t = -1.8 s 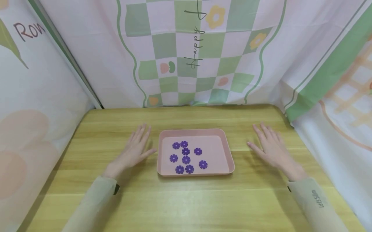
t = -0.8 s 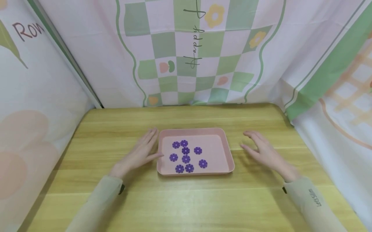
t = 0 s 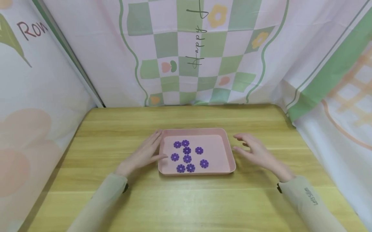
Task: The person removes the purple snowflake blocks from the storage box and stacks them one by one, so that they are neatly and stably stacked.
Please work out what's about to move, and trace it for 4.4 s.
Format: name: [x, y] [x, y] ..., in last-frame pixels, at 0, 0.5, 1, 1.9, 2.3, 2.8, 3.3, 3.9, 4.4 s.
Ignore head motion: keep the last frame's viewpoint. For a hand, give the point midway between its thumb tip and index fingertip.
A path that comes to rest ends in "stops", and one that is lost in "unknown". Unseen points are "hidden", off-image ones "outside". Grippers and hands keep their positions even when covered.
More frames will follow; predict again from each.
right hand: [242, 142] [236, 145] [230, 148] [220, 158] [216, 161] [214, 164] stops

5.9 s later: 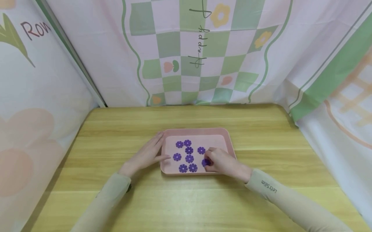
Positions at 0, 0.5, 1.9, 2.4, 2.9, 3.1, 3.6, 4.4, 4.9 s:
purple snowflake block: [206, 163] [210, 160] [245, 143] [252, 145] [253, 146] [252, 146] [251, 146] [251, 146] hidden
right hand: [214, 164] [218, 162] [253, 145] [260, 146] [260, 147] [260, 147] [260, 147] [259, 146] [256, 142]

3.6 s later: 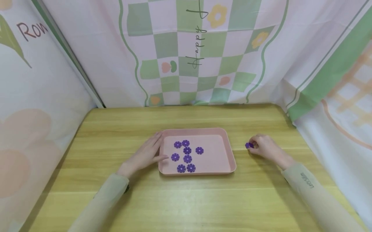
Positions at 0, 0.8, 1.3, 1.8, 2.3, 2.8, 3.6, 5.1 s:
right hand: [257, 146] [257, 145] [253, 141] [245, 139] [236, 139] [228, 141] [218, 146] [208, 151]

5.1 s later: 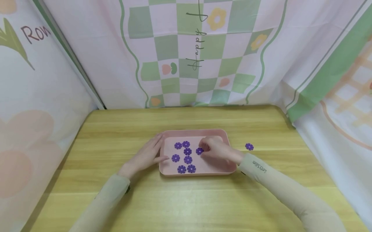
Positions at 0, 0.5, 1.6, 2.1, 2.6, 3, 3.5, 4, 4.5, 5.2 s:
purple snowflake block: [200, 151] [200, 151] [200, 152] [200, 151] [200, 152] [200, 152] [200, 152] [202, 150] [209, 144] [222, 139]
right hand: [208, 151] [207, 152] [207, 152] [206, 152] [207, 152] [206, 152] [207, 153] [209, 152] [215, 145] [229, 140]

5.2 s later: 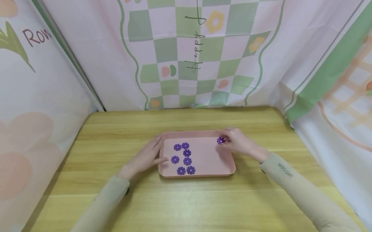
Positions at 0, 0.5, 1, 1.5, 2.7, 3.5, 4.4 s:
purple snowflake block: [221, 140] [230, 139] [237, 140] [241, 143] [248, 146] stops
right hand: [228, 141] [237, 140] [244, 141] [249, 143] [256, 146] stops

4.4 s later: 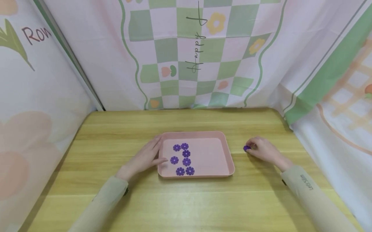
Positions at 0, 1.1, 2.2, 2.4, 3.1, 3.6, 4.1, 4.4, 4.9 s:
right hand: [254, 148] [245, 143] [225, 142] [221, 143] [208, 146] [200, 150] [198, 150] [197, 149] [194, 151]

